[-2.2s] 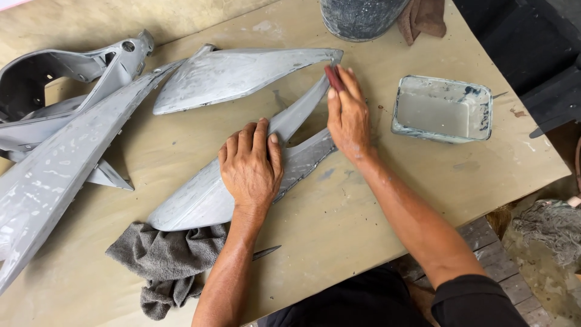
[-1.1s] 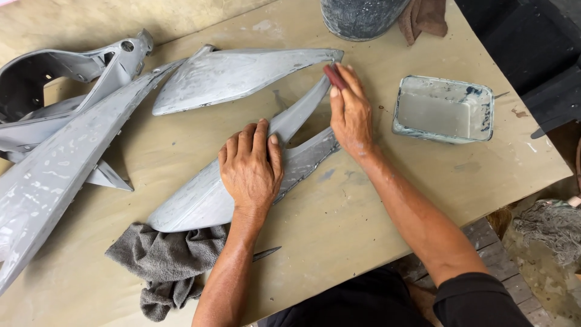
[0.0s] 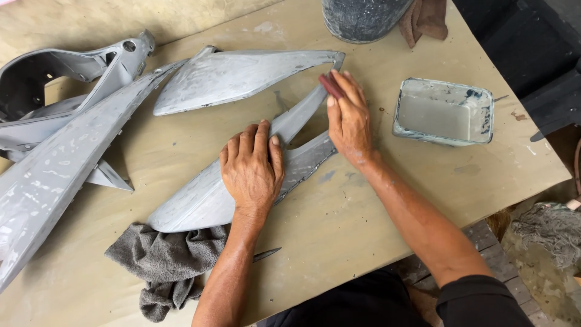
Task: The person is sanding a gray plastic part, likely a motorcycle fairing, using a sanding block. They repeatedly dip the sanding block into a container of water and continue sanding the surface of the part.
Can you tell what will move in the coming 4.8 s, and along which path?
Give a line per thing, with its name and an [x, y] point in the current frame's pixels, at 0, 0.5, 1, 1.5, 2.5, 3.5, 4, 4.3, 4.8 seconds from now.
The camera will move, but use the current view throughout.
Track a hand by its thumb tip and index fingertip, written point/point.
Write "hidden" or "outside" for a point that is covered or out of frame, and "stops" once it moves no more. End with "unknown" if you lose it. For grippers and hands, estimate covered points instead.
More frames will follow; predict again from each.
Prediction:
dark red folded sanding pad: [331, 85] [338, 69] [338, 77] [343, 73] [341, 77] [323, 108] [330, 98] [312, 123] [316, 118]
right hand: [333, 97]/[326, 80] [339, 83]/[335, 67] [335, 92]/[334, 74] [338, 89]/[340, 71] [336, 93]/[339, 81] [323, 116]/[320, 100] [325, 112]/[322, 100] [312, 133]/[308, 117] [316, 128]/[313, 115]

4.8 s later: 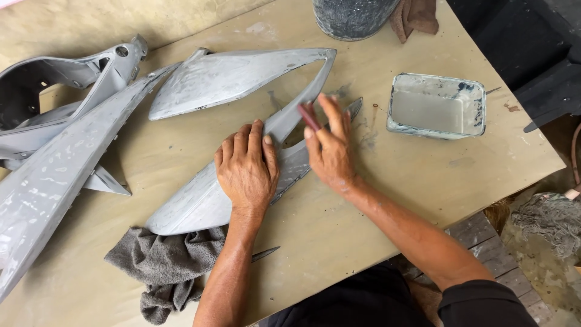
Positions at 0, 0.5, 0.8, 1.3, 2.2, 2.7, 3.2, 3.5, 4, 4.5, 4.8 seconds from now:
dark red folded sanding pad: [309, 116] [314, 106] [316, 100] [316, 104] [326, 81] [320, 91] [297, 123] [303, 116] [289, 136] [293, 129] [286, 138]
gray V-shaped motorcycle fairing: [281, 124] [280, 125] [279, 125] [280, 125] [280, 125] [279, 125] [274, 127] [276, 129] [269, 128] stops
right hand: [309, 126]/[306, 113] [313, 114]/[311, 100] [314, 112]/[311, 97] [317, 110]/[313, 96] [327, 93]/[325, 77] [318, 105]/[314, 96] [297, 134]/[292, 117] [301, 130]/[297, 110] [290, 144]/[283, 124] [296, 136]/[289, 119] [289, 147]/[282, 128]

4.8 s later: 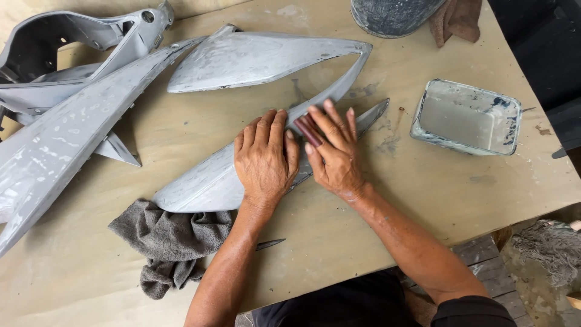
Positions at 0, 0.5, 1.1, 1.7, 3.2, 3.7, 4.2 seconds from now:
dark red folded sanding pad: [309, 130] [310, 124] [324, 89] [298, 106] [326, 87] [337, 80] [359, 61]
right hand: [311, 139]/[306, 118] [313, 130]/[309, 112] [322, 99]/[320, 93] [301, 113]/[303, 113] [326, 94]/[327, 98] [341, 84]/[345, 90] [360, 69]/[357, 72]

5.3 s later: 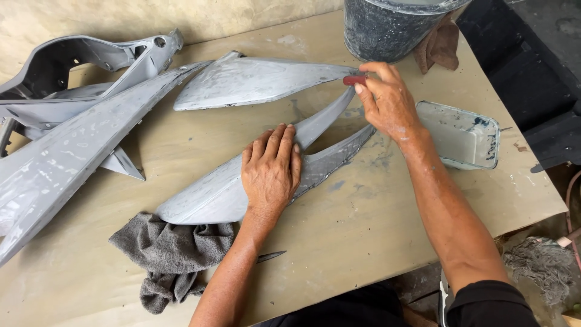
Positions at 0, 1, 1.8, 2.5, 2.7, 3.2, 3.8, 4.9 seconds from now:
dark red folded sanding pad: [355, 81] [357, 92] [351, 104] [344, 110] [321, 133] [324, 127] [331, 121] [353, 89]
right hand: [358, 87]/[359, 92] [354, 104]/[350, 95] [347, 115]/[344, 107] [339, 121]/[338, 110] [322, 137]/[319, 128] [327, 131]/[324, 125] [326, 130]/[324, 124] [351, 99]/[348, 94]

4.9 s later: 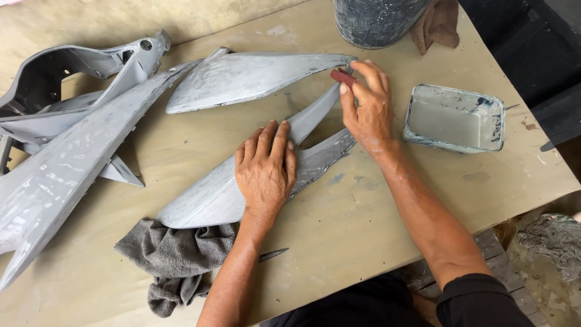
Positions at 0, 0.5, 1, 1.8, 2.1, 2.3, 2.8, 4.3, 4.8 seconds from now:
dark red folded sanding pad: [343, 77] [327, 97] [313, 117] [304, 134] [321, 117] [303, 138] [310, 131] [349, 77] [345, 97]
gray V-shaped motorcycle fairing: [302, 124] [300, 127] [295, 128] [286, 133] [293, 129] [285, 129] [292, 127] [298, 124] [295, 129]
left hand: [288, 141]/[286, 122] [288, 140]/[284, 122] [288, 142]/[281, 123] [274, 147]/[273, 120] [274, 146]/[273, 120] [279, 142]/[277, 122] [284, 141]/[283, 122] [299, 145]/[283, 122] [292, 147]/[282, 122]
right hand: [341, 88]/[339, 82] [325, 106]/[323, 99] [312, 125]/[309, 116] [303, 145]/[299, 129] [316, 130]/[314, 114] [305, 144]/[300, 128] [313, 138]/[308, 121] [348, 91]/[342, 87] [342, 109]/[329, 112]

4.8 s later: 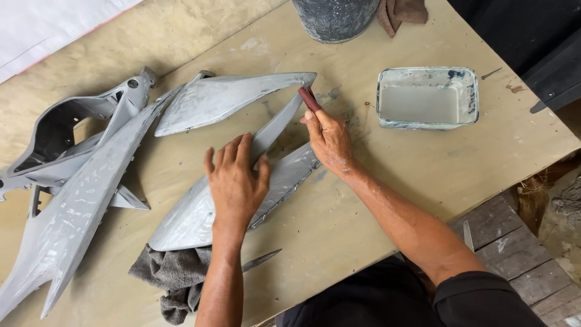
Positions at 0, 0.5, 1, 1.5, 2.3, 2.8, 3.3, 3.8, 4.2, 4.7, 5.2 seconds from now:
dark red folded sanding pad: [309, 99] [316, 96] [310, 98] [311, 94] [309, 103] [309, 102] [311, 99] [305, 113] [308, 95] [307, 89] [312, 88]
left hand: [264, 157]/[251, 135] [292, 122]/[286, 106] [293, 127]/[284, 109] stops
right hand: [306, 112]/[298, 116] [313, 109]/[310, 99] [307, 111]/[305, 104] [310, 107]/[307, 100] [306, 114]/[303, 107] [309, 111]/[305, 106] [309, 111]/[306, 104] [305, 119]/[301, 113] [307, 104]/[304, 99] [305, 102]/[306, 102] [309, 101]/[309, 102]

